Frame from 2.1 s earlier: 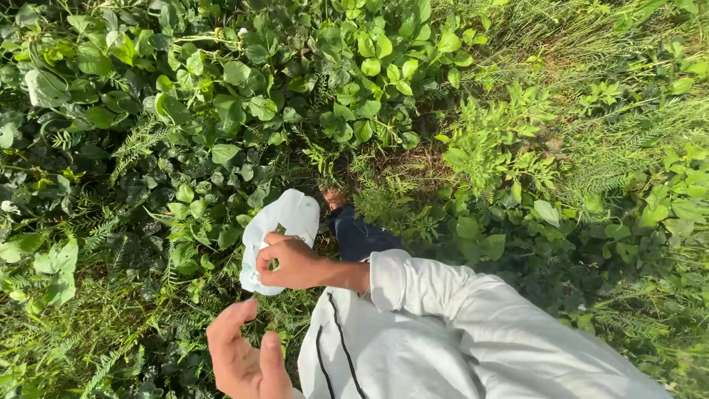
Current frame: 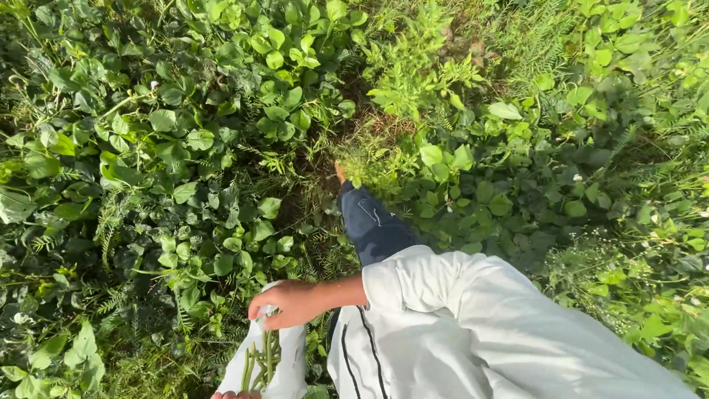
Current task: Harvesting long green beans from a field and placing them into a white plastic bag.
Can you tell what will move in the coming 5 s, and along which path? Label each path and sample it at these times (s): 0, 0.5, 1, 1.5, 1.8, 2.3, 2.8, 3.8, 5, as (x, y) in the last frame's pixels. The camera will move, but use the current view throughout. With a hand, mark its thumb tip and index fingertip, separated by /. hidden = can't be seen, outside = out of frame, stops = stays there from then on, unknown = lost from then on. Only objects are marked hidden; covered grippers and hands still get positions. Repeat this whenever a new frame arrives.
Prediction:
white plastic bag: (269, 352) (264, 186) (217, 122) (243, 5) outside outside outside outside outside
right hand: (268, 332)/(253, 323) (283, 182)/(266, 177) (265, 44)/(245, 32) outside outside outside outside outside outside

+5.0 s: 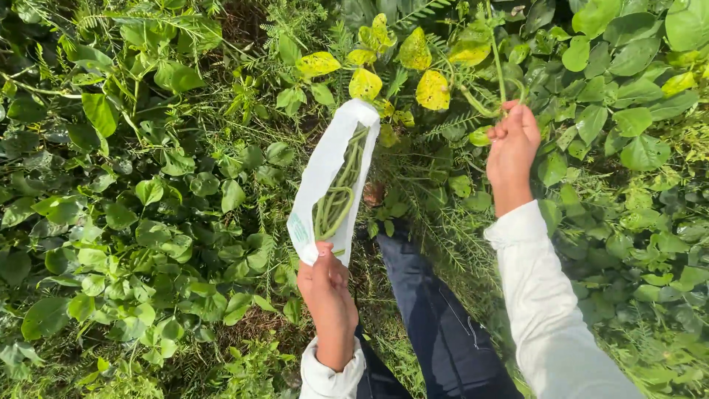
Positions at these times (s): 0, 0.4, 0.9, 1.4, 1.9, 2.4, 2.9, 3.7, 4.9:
white plastic bag: (333, 186) (355, 134) (347, 130) (354, 152) (339, 158) (334, 166) (331, 179) (331, 193) (313, 223)
long green bean: (520, 89) (519, 93) (481, 202) (364, 222) (341, 178) (328, 179) hidden hidden hidden
long green bean: (474, 102) (474, 102) (474, 102) (474, 102) (474, 102) (474, 102) (474, 102) (427, 149) (457, 254)
left hand: (320, 249)/(326, 248) (336, 197)/(340, 199) (318, 176)/(329, 153) (299, 215)/(326, 169) (263, 238)/(306, 188) (260, 258)/(302, 205) (271, 255)/(306, 218) (278, 261)/(306, 233) (265, 293)/(288, 264)
right hand: (518, 107)/(507, 108) (525, 133)/(516, 131) (546, 272)/(527, 265) (418, 216)/(404, 229) (393, 187)/(376, 193) (371, 191)/(367, 169) (465, 131)/(462, 124) (458, 131)/(450, 133) (553, 263)/(533, 260)

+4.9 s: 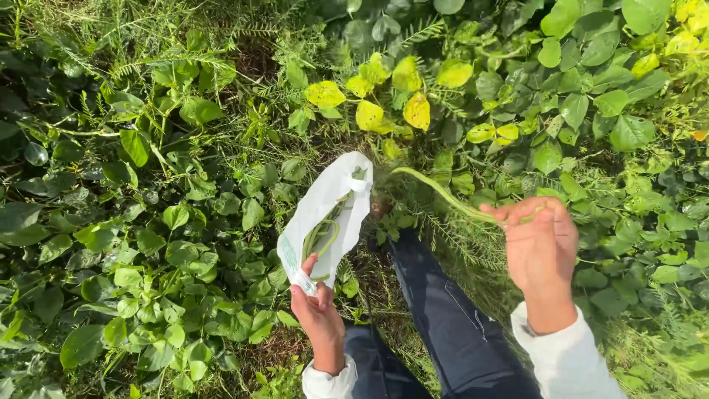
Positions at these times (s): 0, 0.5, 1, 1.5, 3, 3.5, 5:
white plastic bag: (326, 219) (306, 233) (304, 231) (322, 237) (359, 253) (342, 257) (351, 252)
long green bean: (452, 199) (475, 237) (412, 259) (346, 256) hidden hidden hidden
left hand: (288, 286)/(306, 260) (272, 295)/(286, 263) (269, 305)/(286, 262) (298, 309)/(316, 265) (354, 330)/(357, 288) (338, 330)/(338, 291) (321, 308)/(331, 315)
right hand: (541, 214)/(524, 216) (677, 268)/(664, 284) (597, 238)/(570, 260) (426, 244)/(413, 244) (337, 278)/(342, 274) (348, 270)/(351, 270) (396, 248)/(393, 240)

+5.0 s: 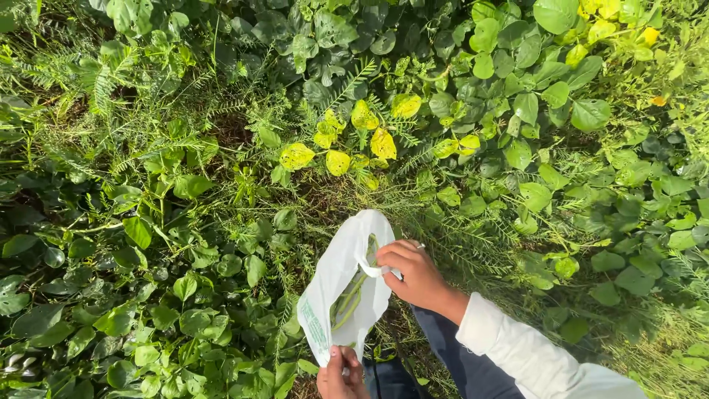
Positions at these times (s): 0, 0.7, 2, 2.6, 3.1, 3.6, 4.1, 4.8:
white plastic bag: (347, 286) (363, 271) (396, 302) (433, 269) (446, 254) (437, 245) (341, 206) (104, 255)
left hand: (332, 349)/(343, 354) (348, 323)/(352, 317) (363, 345)/(375, 339) (402, 307)/(408, 306) (417, 287)/(418, 297) (403, 283)/(408, 282) (312, 244)/(327, 242) (53, 327)/(90, 311)
right hand: (386, 273)/(381, 266) (411, 274)/(406, 265) (444, 286)/(444, 271) (489, 235)/(474, 222) (516, 203)/(508, 201) (505, 180)/(498, 179) (422, 157)/(418, 158) (228, 203)/(230, 192)

